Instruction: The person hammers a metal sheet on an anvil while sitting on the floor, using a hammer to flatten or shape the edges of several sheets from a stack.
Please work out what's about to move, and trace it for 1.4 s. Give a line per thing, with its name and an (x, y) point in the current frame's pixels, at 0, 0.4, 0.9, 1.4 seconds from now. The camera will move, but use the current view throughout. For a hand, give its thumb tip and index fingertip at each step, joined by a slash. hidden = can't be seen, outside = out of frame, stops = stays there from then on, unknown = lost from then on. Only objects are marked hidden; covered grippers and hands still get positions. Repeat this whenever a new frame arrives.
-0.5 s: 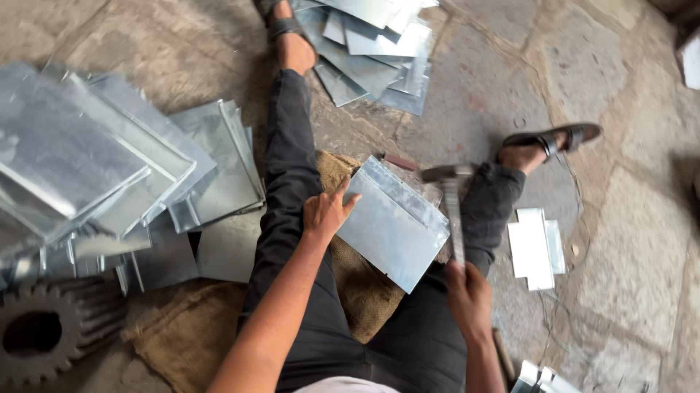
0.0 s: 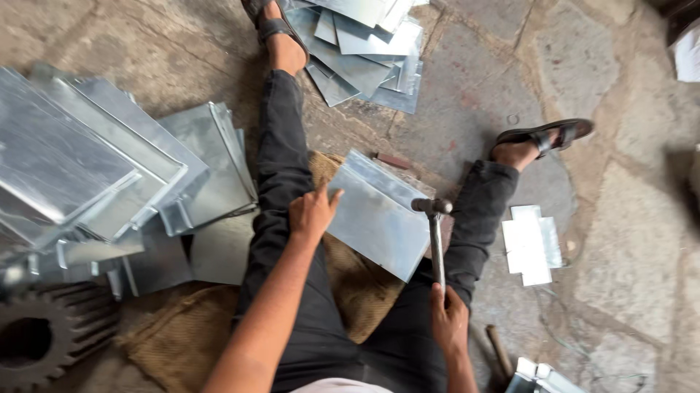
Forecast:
steel-handled hammer: (436, 238) (564, 259) (463, 238) (460, 259)
left hand: (343, 193)/(325, 176) (342, 194)/(329, 182) (340, 195)/(328, 182) (334, 202)/(318, 195)
right hand: (439, 282)/(436, 300) (518, 316)/(495, 307) (467, 291)/(450, 305) (438, 295)/(440, 301)

